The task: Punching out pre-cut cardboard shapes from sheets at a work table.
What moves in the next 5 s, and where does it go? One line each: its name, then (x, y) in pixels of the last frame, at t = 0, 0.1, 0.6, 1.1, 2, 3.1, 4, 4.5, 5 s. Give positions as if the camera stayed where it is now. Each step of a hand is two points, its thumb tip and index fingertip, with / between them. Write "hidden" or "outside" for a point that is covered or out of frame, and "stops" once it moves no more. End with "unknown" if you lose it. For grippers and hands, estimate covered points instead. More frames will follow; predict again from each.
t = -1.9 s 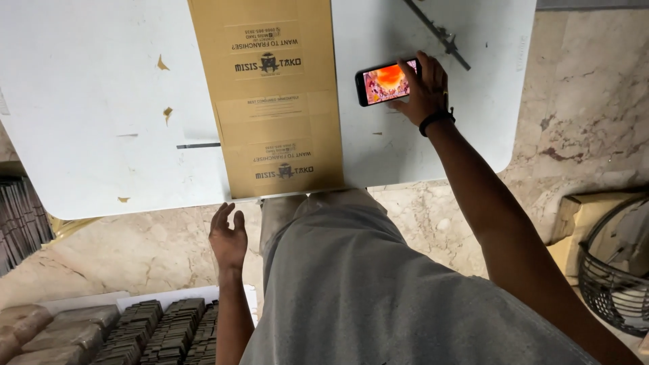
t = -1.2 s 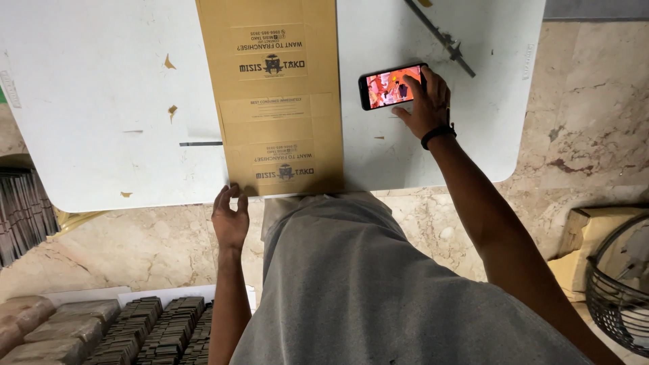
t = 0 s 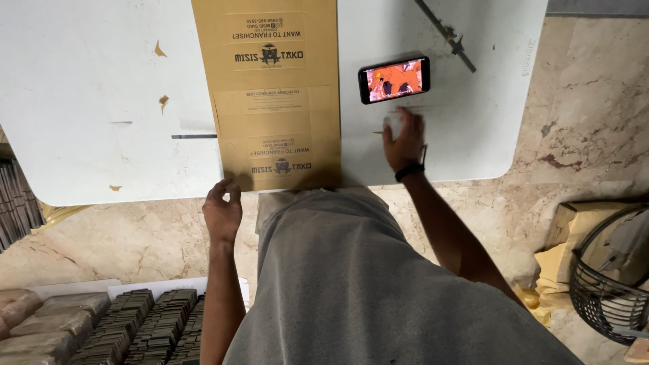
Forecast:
stack of printed brown cardboard sheets: (272, 79) (272, 79) (255, 91) (246, 96) (244, 90) (263, 87) (246, 87) (242, 70) (255, 2)
short thin dark strip: (194, 136) (194, 136) (194, 136) (193, 139) (158, 186) hidden hidden hidden hidden
left hand: (236, 186)/(233, 180) (231, 184)/(228, 180) (229, 182)/(223, 176) (200, 150)/(189, 130) (158, 200)/(154, 186) (224, 182)/(217, 172) (214, 176)/(211, 169) (161, 134)/(182, 141) (208, 78)/(208, 90)
right hand: (385, 123)/(397, 108) (367, 140)/(372, 130) (331, 172)/(340, 155) (325, 174)/(340, 158) (319, 174)/(340, 160) (329, 172)/(339, 160) (361, 159)/(351, 156) (333, 118)/(327, 112) (316, 63)/(332, 70)

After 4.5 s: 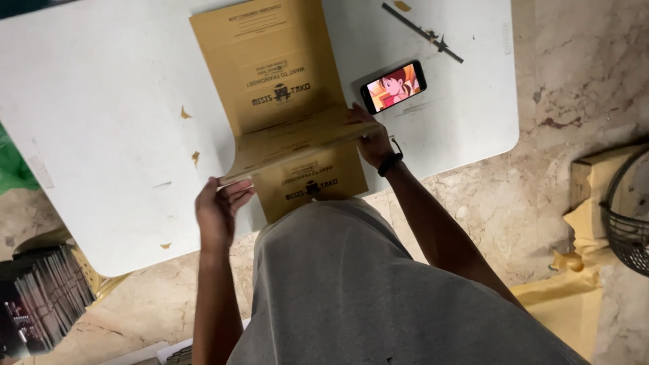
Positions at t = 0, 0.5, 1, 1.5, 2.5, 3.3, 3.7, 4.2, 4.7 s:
stack of printed brown cardboard sheets: (284, 103) (279, 70) (279, 92) (282, 92) (286, 105) (282, 114) (278, 115) (280, 108) (280, 109)
left hand: (212, 179)/(229, 181) (235, 122)/(236, 132) (247, 159)/(246, 166) (243, 169)/(235, 157) (273, 225)/(254, 193) (264, 186)/(261, 187) (255, 174)/(255, 188) (256, 178)/(251, 187) (257, 188)/(249, 189)
right hand: (353, 129)/(347, 125) (326, 85)/(340, 88) (333, 129)/(359, 133) (356, 135)/(356, 120) (361, 196)/(354, 170) (307, 175)/(308, 174) (250, 181)/(264, 185) (249, 171)/(259, 175) (251, 167)/(259, 177)

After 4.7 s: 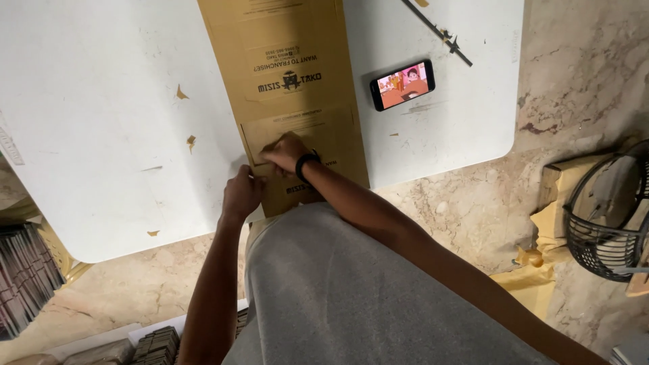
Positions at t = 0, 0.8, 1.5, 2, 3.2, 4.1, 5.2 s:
left hand: (262, 178)/(252, 178) (266, 172)/(259, 177) (266, 170)/(258, 175) (273, 195)/(262, 203) (276, 179)/(265, 185) (265, 169)/(268, 180) (285, 190)/(265, 187)
right hand: (262, 158)/(270, 169) (264, 188)/(283, 191) (274, 172)/(278, 182) (274, 171)/(282, 181) (286, 180)/(298, 190) (286, 172)/(294, 180) (370, 165)/(378, 172)

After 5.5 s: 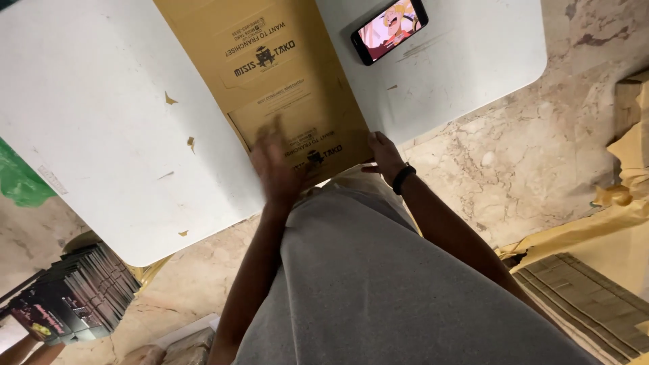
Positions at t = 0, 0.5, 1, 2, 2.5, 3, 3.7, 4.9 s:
left hand: (310, 152)/(266, 117) (335, 145)/(328, 88) (343, 130)/(323, 82) (341, 93)/(283, 64) (345, 114)/(300, 75) (344, 112)/(301, 77) (340, 118)/(301, 75) (345, 120)/(302, 74)
right hand: (371, 133)/(365, 137) (365, 134)/(364, 137) (345, 139)/(358, 144) (342, 115)/(353, 122) (344, 109)/(359, 114) (348, 110)/(355, 112) (340, 105)/(357, 118) (352, 88)/(358, 105)

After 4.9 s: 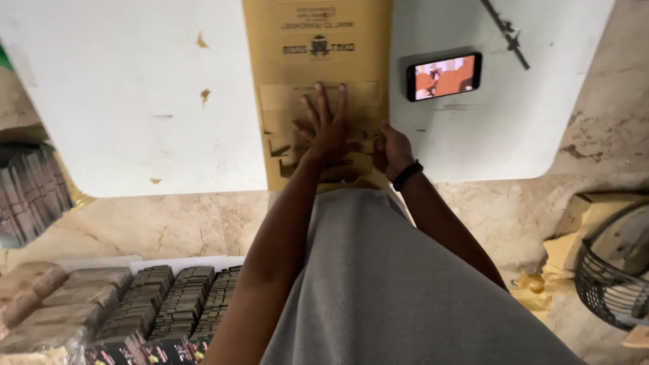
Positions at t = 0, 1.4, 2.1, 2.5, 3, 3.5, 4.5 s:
left hand: (362, 145)/(342, 86) (271, 138)/(257, 145) (272, 141)/(267, 152) (272, 137)/(265, 153) (274, 139)/(270, 152) (274, 141)/(268, 153) (272, 143)/(259, 150)
right hand: (382, 120)/(381, 138) (276, 140)/(288, 155) (279, 146)/(289, 152) (285, 146)/(291, 152) (288, 142)/(292, 151) (285, 141)/(289, 149) (277, 141)/(286, 156)

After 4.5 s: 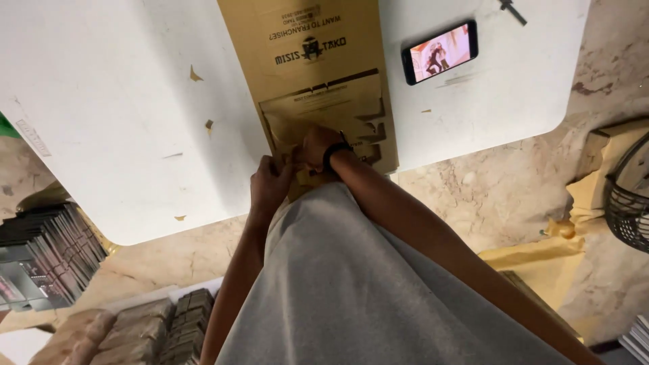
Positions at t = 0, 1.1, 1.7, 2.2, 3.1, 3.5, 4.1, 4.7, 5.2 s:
stack of printed brown cardboard sheets: (314, 69) (315, 87) (318, 87) (317, 82) (319, 84) (320, 76) stops
bunch of die-cut cardboard box blanks: (324, 124) (327, 169) (338, 169) (334, 156) (159, 266) (305, 280) (337, 268) (332, 264) (345, 249)
left hand: (291, 162)/(279, 172) (314, 186)/(304, 175) (311, 169)/(297, 172) (304, 162)/(295, 158) (162, 300)/(155, 293) (252, 320)/(254, 297) (288, 229)/(283, 225) (292, 228)/(281, 217) (293, 206)/(284, 191)
right hand: (296, 159)/(308, 172) (340, 163)/(358, 177) (344, 159)/(355, 172) (345, 142)/(352, 149) (341, 211)/(343, 193) (358, 271)/(342, 187) (367, 268)/(365, 268) (381, 217)/(354, 253) (360, 201)/(339, 224)

